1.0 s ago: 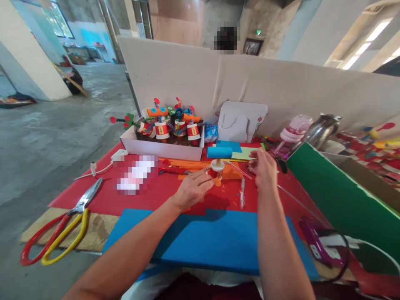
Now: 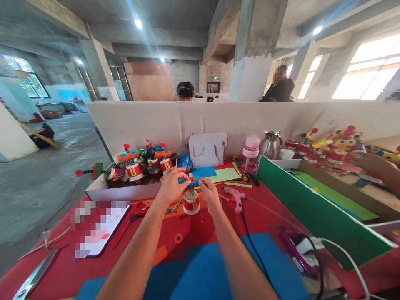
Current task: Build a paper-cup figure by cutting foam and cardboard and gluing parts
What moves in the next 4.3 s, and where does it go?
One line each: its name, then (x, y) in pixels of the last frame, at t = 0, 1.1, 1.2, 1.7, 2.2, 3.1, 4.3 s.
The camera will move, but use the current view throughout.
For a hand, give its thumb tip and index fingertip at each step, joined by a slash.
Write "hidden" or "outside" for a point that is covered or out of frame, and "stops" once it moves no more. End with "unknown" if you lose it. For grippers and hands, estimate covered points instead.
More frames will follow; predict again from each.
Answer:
left hand: (189, 180)/(188, 182) (189, 181)/(188, 185) (189, 181)/(188, 185) (189, 181)/(188, 185) (190, 182)/(189, 185) (164, 174)/(169, 172) (175, 228)/(179, 231)
right hand: (197, 180)/(197, 181) (198, 181)/(196, 183) (197, 181)/(196, 183) (198, 182)/(196, 182) (198, 184)/(198, 182) (201, 180)/(200, 179) (186, 216)/(186, 217)

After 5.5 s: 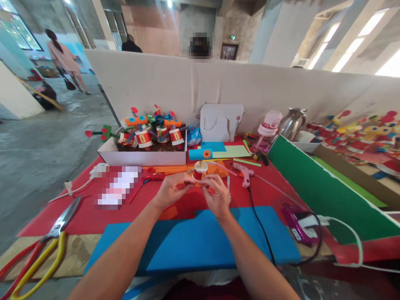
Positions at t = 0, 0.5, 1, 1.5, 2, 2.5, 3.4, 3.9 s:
pink hot glue gun: (244, 172) (245, 173) (248, 164) (245, 148) (225, 163) (218, 171) (214, 172) (214, 173)
orange foam eye ring: (197, 183) (194, 182) (194, 182) (193, 181) (185, 175) (186, 175) stops
left hand: (194, 184)/(196, 185) (193, 183)/(196, 184) (194, 184)/(196, 185) (193, 183)/(195, 184) (183, 175)/(186, 176) (181, 176)/(186, 176) (182, 177)/(189, 178) (183, 178)/(189, 178)
right hand: (203, 184)/(196, 184) (246, 175)/(246, 177) (247, 170)/(247, 171) (242, 156)/(239, 155) (223, 175)/(227, 180) (220, 183)/(222, 186) (217, 185)/(215, 181) (217, 185)/(215, 181)

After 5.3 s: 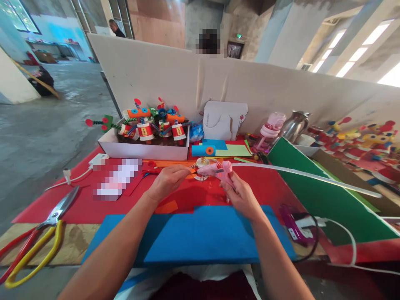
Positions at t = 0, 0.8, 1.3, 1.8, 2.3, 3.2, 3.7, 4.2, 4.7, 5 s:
pink hot glue gun: (219, 170) (224, 169) (239, 164) (245, 162) (245, 169) stops
orange foam eye ring: (193, 170) (191, 170) (187, 168) (188, 168) (188, 164) (195, 147) (199, 152) stops
left hand: (187, 173)/(192, 174) (188, 170)/(191, 172) (186, 168)/(188, 169) (186, 168)/(188, 168) (186, 163)/(187, 164) (194, 146)/(190, 148) (199, 150)/(196, 152) stops
right hand: (222, 181)/(218, 174) (226, 179)/(229, 185) (238, 172)/(242, 179) (242, 164)/(241, 166) (221, 155)/(220, 155) (206, 156)/(207, 153) unknown

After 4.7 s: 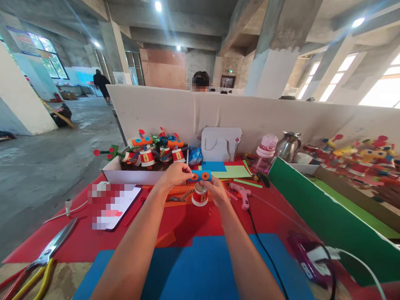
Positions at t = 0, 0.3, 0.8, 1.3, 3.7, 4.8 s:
left hand: (194, 175)/(191, 177) (193, 175)/(191, 177) (193, 175)/(191, 177) (193, 174)/(189, 175) (187, 169)/(185, 175) (178, 180)/(179, 185)
right hand: (199, 181)/(199, 179) (199, 181)/(199, 178) (200, 182)/(199, 179) (200, 182)/(199, 179) (213, 178)/(211, 177) unknown

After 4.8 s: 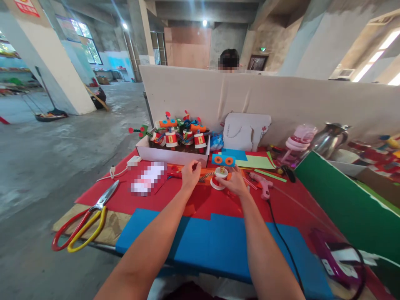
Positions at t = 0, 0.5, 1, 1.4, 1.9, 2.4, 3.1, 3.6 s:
short orange foam rectangle: (190, 209) (190, 209) (190, 209) (190, 209) (190, 209) (203, 199) stops
left hand: (200, 163)/(201, 167) (201, 164)/(201, 168) (201, 163)/(201, 170) (193, 162)/(195, 162) (182, 212)/(186, 208) (189, 200)/(195, 193) (201, 202)/(202, 200) (196, 169)/(194, 170)

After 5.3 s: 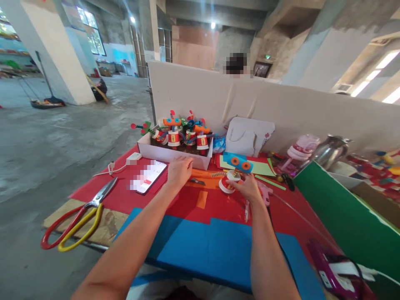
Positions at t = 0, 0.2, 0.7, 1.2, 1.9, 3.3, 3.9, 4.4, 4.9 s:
pink hot glue gun: (265, 192) (265, 192) (265, 192) (265, 192) (265, 192) (265, 192) (264, 190) (263, 189) (282, 177)
orange foam eye ring: (246, 166) (246, 167) (247, 168) (241, 168) (233, 169) stops
orange foam eye ring: (235, 162) (235, 164) (236, 164) (230, 165) (222, 167) stops
tiny orange foam piece: hidden hidden hidden hidden (218, 176) (228, 191) (228, 189) (226, 188) (223, 184)
left hand: (192, 161)/(194, 161) (213, 155)/(213, 159) (219, 164)/(218, 166) (218, 152)/(221, 152) (221, 178)/(217, 174) (230, 192)/(225, 187) (228, 190)/(224, 183) (228, 190)/(224, 186) (224, 186)/(221, 181)

